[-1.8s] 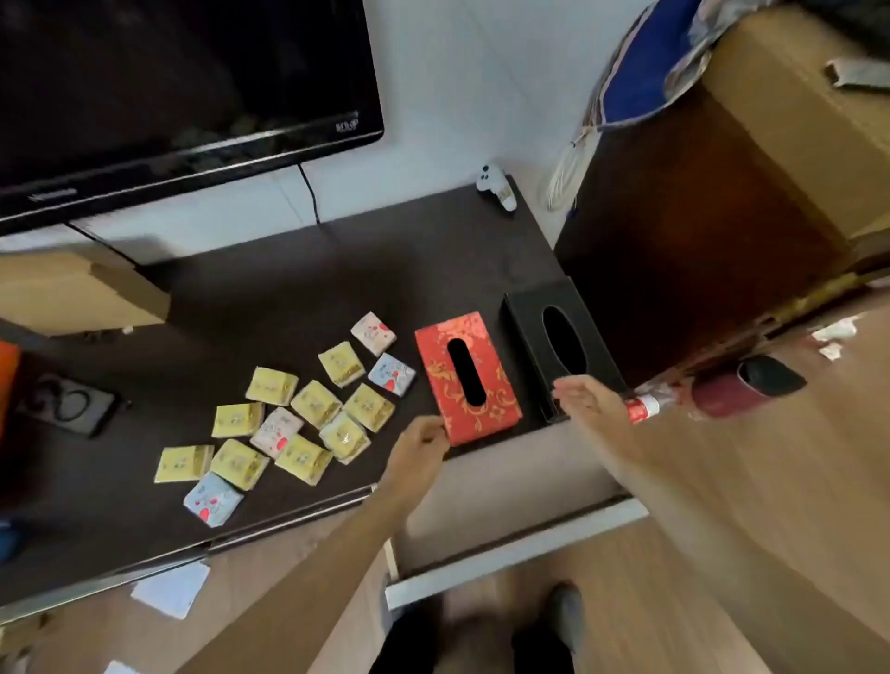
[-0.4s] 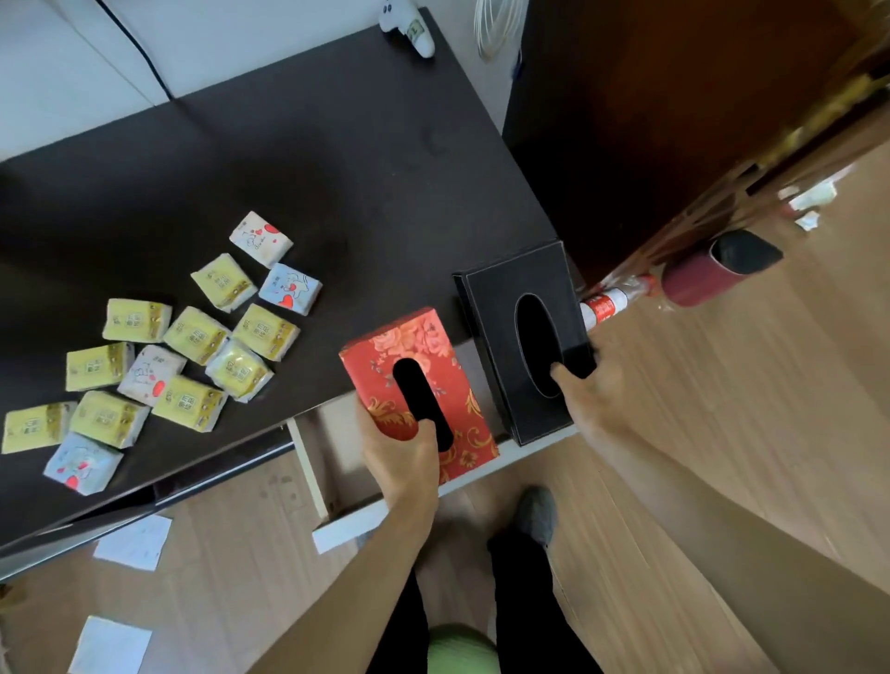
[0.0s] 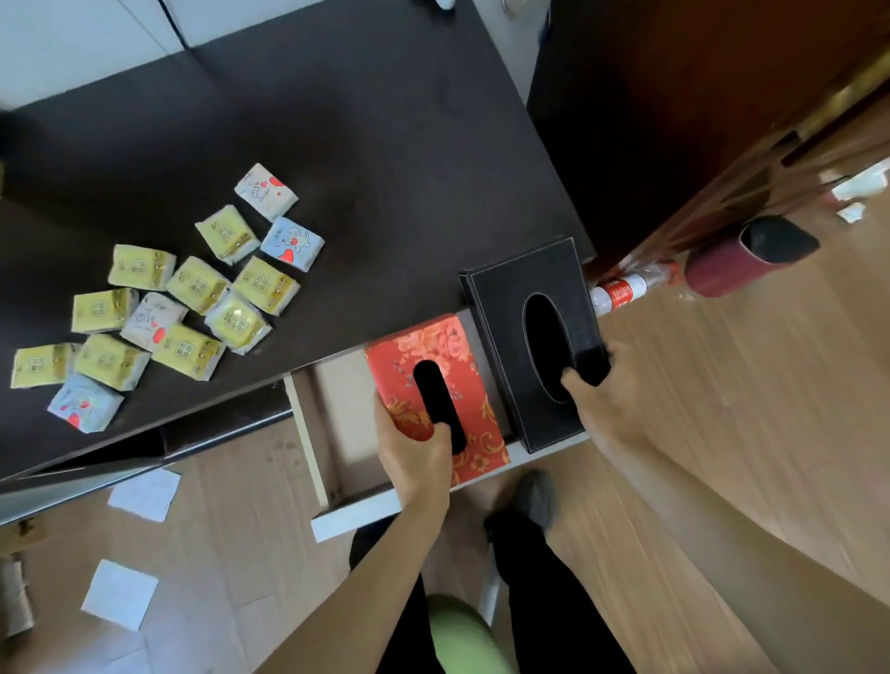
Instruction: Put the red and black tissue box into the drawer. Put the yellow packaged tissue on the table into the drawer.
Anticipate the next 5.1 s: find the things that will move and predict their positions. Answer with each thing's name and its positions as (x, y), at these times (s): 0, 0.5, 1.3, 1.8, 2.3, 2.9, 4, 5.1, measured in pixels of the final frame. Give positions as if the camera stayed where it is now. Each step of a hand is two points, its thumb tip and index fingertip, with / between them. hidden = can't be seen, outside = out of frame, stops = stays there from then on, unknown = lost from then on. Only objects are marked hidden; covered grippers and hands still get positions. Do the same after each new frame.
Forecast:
red patterned tissue box: (437, 403) (470, 449) (475, 449) (490, 448) (486, 455) (485, 466) (454, 486) (454, 486)
black leather tissue box: (540, 345) (555, 400) (549, 399) (558, 403) (552, 416) (550, 447) (435, 523) (435, 523)
yellow tissue pack: (188, 352) (188, 352) (188, 352) (188, 352) (188, 352) (188, 352) (188, 352) (211, 386)
yellow tissue pack: (266, 286) (266, 286) (266, 286) (266, 286) (266, 286) (266, 286) (266, 286) (305, 349)
left hand: (440, 421)/(387, 381) (469, 470)/(431, 433) (456, 421)/(422, 368) (472, 401)/(475, 393) (467, 398)/(466, 390) (494, 428)/(512, 407) (228, 373)/(213, 344) (230, 401)/(181, 355)
right hand: (566, 374)/(588, 351) (578, 422)/(586, 405) (550, 382)/(568, 332) (562, 377)/(550, 317) (550, 377)/(547, 327) (575, 411)/(590, 352) (298, 319)/(276, 316) (304, 379)/(299, 339)

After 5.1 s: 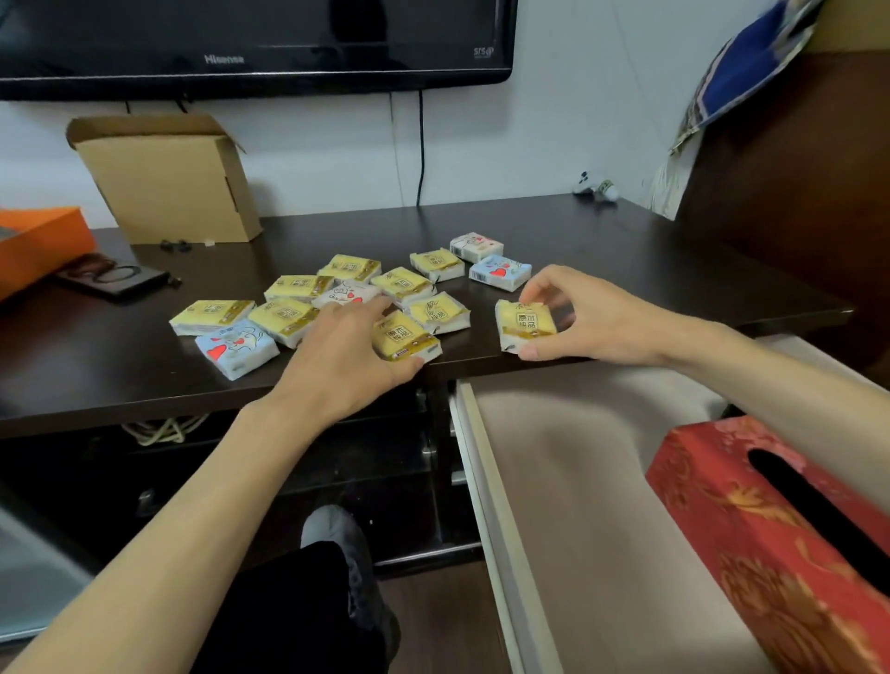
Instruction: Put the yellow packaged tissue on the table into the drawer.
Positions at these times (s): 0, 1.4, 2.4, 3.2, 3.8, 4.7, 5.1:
yellow tissue pack: (403, 338) (557, 452) (551, 447) (551, 447) (551, 447) (551, 447) (564, 456)
yellow tissue pack: (524, 324) (601, 452) (599, 445) (599, 445) (599, 445) (599, 445) (605, 450)
yellow tissue pack: (211, 315) (211, 315) (211, 315) (194, 298) (285, 328) (606, 529) (598, 531)
yellow tissue pack: (285, 318) (285, 318) (285, 318) (300, 325) (385, 317) (654, 517) (654, 521)
left hand: (423, 355)/(393, 290) (554, 483)/(548, 414) (224, 313)/(220, 295) (216, 310)/(179, 301) (305, 357)/(276, 292) (644, 564)/(605, 480) (609, 520)/(575, 434)
right hand: (519, 355)/(523, 308) (611, 484)/(591, 441) (333, 300)/(308, 300) (316, 346)/(304, 327) (379, 353)/(380, 289) (658, 552)/(602, 474) (646, 515)/(607, 432)

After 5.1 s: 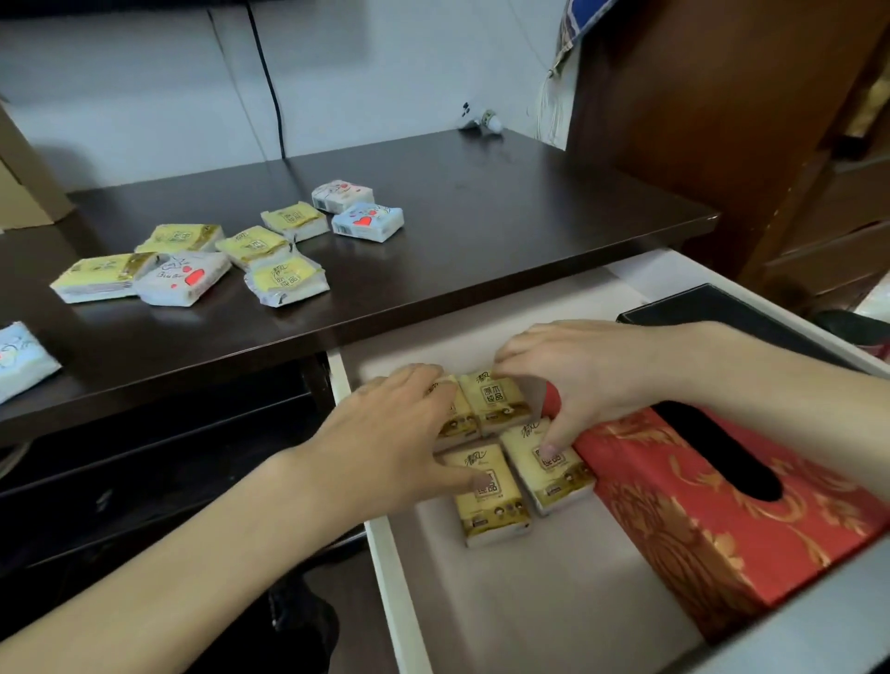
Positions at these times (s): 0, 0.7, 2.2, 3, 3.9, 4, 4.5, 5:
yellow tissue pack: (104, 275) (104, 275) (128, 273) (356, 259) (429, 267) (430, 267) (515, 510) (552, 592)
yellow tissue pack: (254, 247) (254, 247) (234, 247) (453, 230) (482, 253) (498, 254) (545, 386) (604, 554)
left hand: (493, 478)/(459, 389) (515, 475)/(472, 426) (158, 264)/(93, 259) (385, 286)/(349, 218) (444, 286)/(421, 251) (450, 286)/(423, 247) (554, 577)/(527, 442) (618, 653)/(570, 493)
right hand: (537, 461)/(498, 379) (534, 455)/(506, 399) (234, 256)/(246, 252) (436, 237)/(449, 222) (486, 294)/(495, 246) (493, 289)/(497, 228) unknown

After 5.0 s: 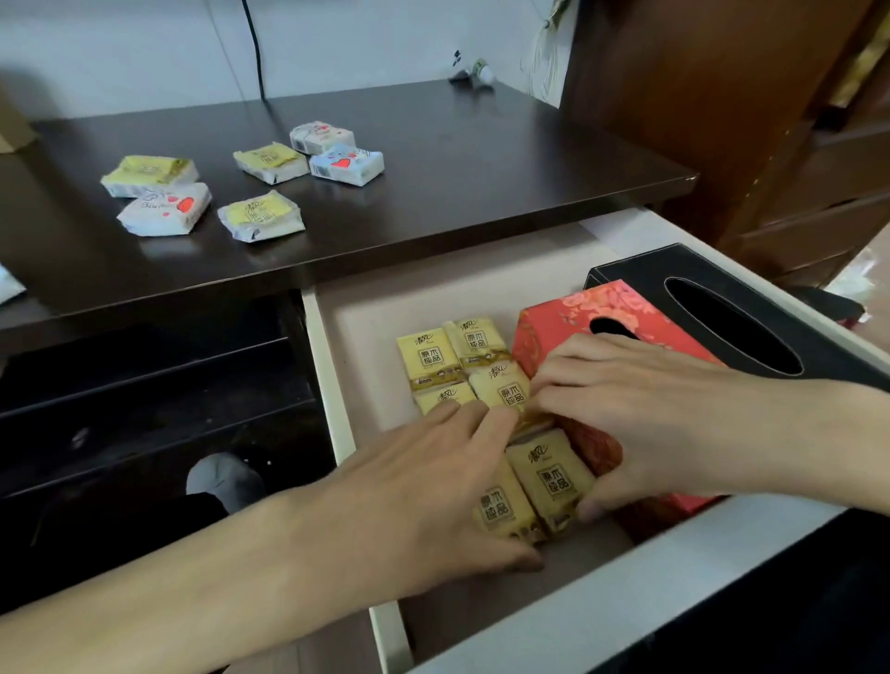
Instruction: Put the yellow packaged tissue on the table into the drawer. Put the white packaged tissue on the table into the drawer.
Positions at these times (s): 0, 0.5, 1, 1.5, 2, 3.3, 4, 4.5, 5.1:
yellow tissue pack: (149, 175) (149, 175) (149, 175) (149, 175) (170, 167) (429, 323) (430, 344) (428, 345) (424, 336)
yellow tissue pack: (270, 163) (270, 163) (270, 163) (270, 163) (252, 158) (492, 291) (469, 325) stops
left hand: (554, 553)/(525, 422) (492, 524)/(473, 419) (466, 405)/(450, 350) (207, 176)/(217, 197) (194, 166)/(142, 166) (444, 358)/(430, 296) (450, 374)/(434, 310) (448, 375)/(431, 321) (138, 180)/(140, 168)
right hand: (575, 513)/(540, 428) (538, 466)/(511, 400) (496, 350)/(486, 347) (295, 161)/(288, 179) (260, 161)/(262, 167) (497, 302)/(482, 282) (474, 315)/(478, 335) (496, 315)/(459, 308) (356, 155)/(336, 143)

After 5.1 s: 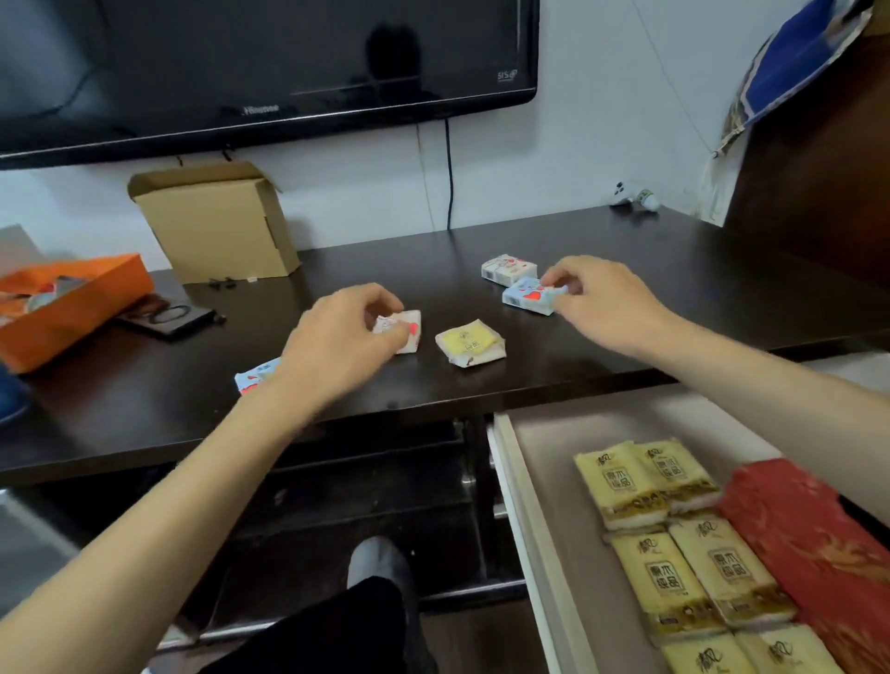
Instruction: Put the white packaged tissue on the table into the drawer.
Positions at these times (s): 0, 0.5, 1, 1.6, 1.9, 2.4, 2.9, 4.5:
light blue cartoon tissue pack: (257, 377) (279, 382) (356, 387) (685, 549) (695, 576) (701, 584) (665, 561) (665, 561)
light blue cartoon tissue pack: (533, 295) (523, 305) (548, 328) (744, 490) (742, 543) (742, 558) (729, 548) (729, 548)
white cartoon tissue pack: (400, 329) (400, 329) (400, 329) (400, 329) (400, 329) (400, 329) (400, 329) (408, 306)
left hand: (407, 326)/(406, 314) (314, 405)/(283, 354) (384, 420)/(368, 337) (728, 600)/(682, 489) (740, 624)/(687, 521) (749, 637)/(700, 534) (521, 365)/(516, 356) (419, 321)/(388, 286)
right hand: (560, 299)/(540, 286) (516, 327)/(525, 283) (544, 358)/(542, 312) (769, 558)/(700, 450) (772, 607)/(699, 490) (752, 603)/(714, 532) (600, 343)/(588, 340) (505, 293)/(519, 243)

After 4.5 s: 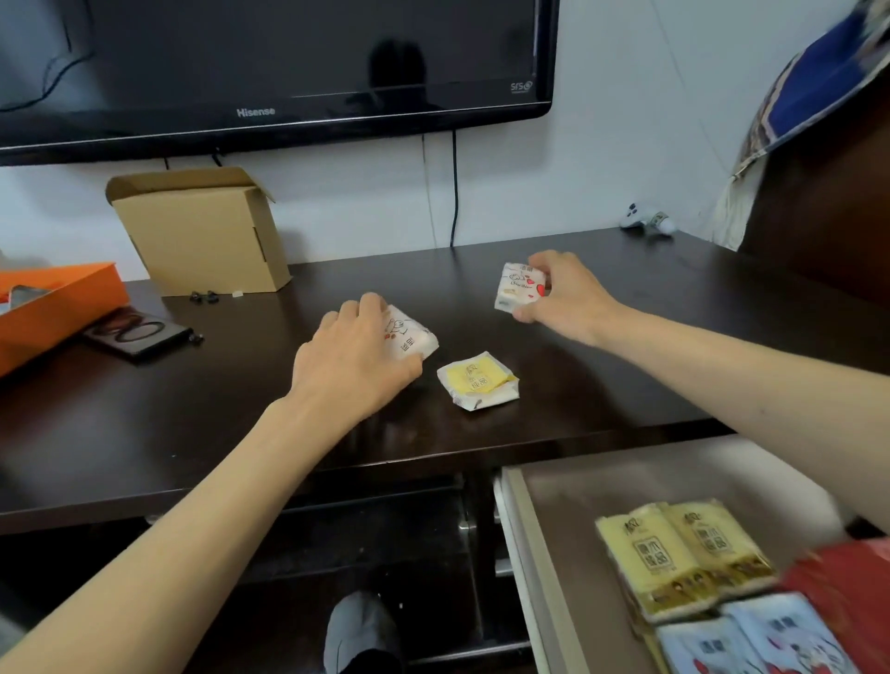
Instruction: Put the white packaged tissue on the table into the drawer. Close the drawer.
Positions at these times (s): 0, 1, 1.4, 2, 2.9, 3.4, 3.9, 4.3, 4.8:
crumpled yellow tissue pack: (478, 379) (478, 379) (478, 379) (478, 379) (473, 383) (747, 540) (721, 529) (709, 528) (788, 586)
white cartoon tissue pack: (407, 335) outside outside outside outside stops
white cartoon tissue pack: (520, 288) hidden hidden outside outside stops
left hand: (419, 353)/(385, 312) outside outside outside (562, 547)/(550, 549) (688, 586)/(657, 524) (701, 602)/(649, 530) (701, 603)/(652, 528) unknown

